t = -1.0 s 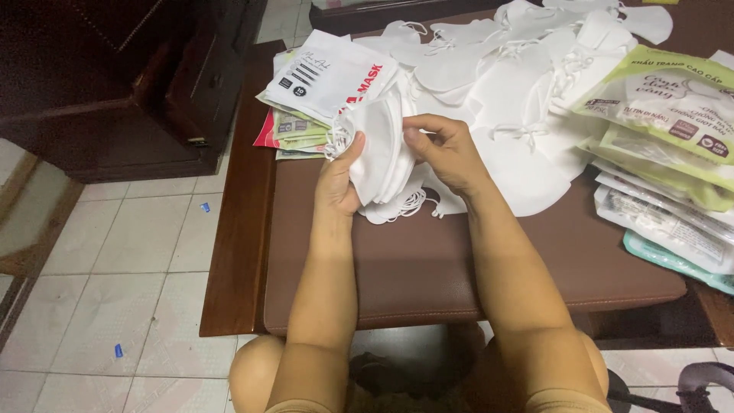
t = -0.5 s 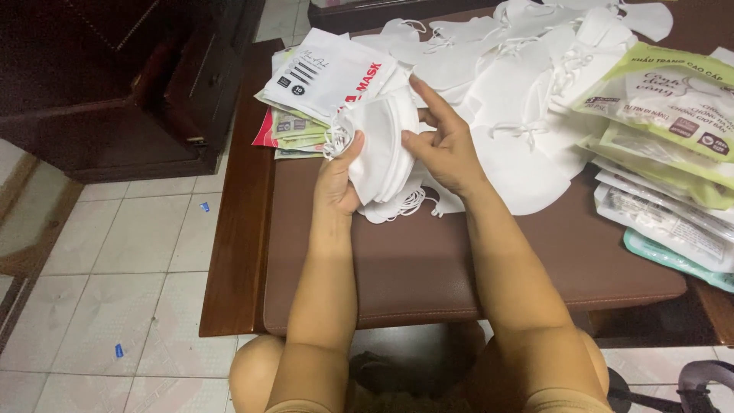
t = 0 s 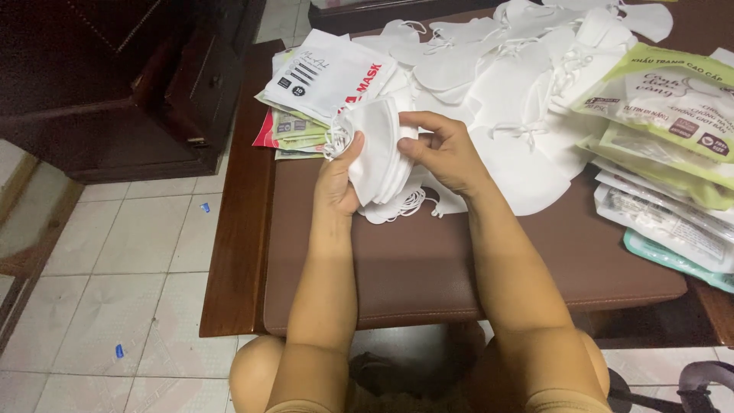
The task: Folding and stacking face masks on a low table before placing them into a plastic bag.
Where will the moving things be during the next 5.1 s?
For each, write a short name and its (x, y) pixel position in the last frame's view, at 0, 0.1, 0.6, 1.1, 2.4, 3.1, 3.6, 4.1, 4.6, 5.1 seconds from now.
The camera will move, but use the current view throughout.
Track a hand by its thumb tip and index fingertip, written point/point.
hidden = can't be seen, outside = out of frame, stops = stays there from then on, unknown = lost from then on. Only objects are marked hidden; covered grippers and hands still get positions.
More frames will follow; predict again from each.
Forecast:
stack of folded white face masks: (376, 146) (376, 146) (375, 146) (377, 147) (385, 147) (394, 144) (408, 113) (394, 135) (395, 146) (378, 127)
left hand: (364, 138)/(361, 131) (364, 138)/(361, 131) (365, 138)/(361, 130) (365, 138)/(361, 131) (395, 157)/(376, 129) (401, 175)/(381, 152) (381, 147)/(347, 115) (386, 157)/(373, 143) (392, 166)/(380, 145) (379, 154)/(367, 137)
right hand: (402, 144)/(400, 118) (402, 143)/(398, 119) (403, 142)/(400, 117) (402, 142)/(406, 94) (400, 166)/(410, 105) (399, 172)/(406, 148) (416, 129)/(429, 107) (397, 159)/(432, 78) (400, 158)/(410, 130) (429, 138)/(439, 77)

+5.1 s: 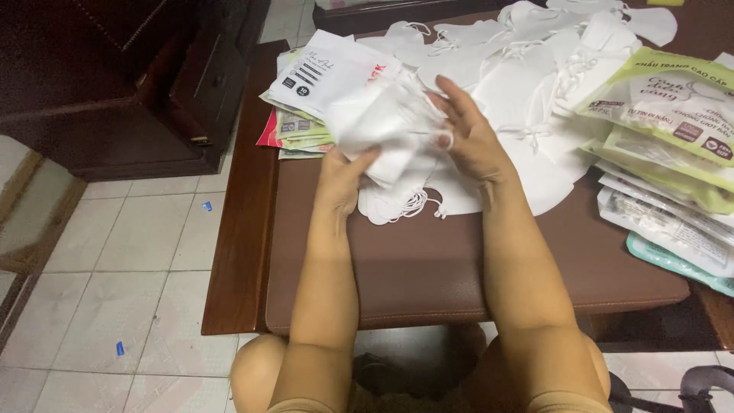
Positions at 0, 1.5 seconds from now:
left hand: (383, 153)/(371, 136) (385, 146)/(362, 122)
right hand: (433, 137)/(444, 76) (399, 157)/(403, 129)

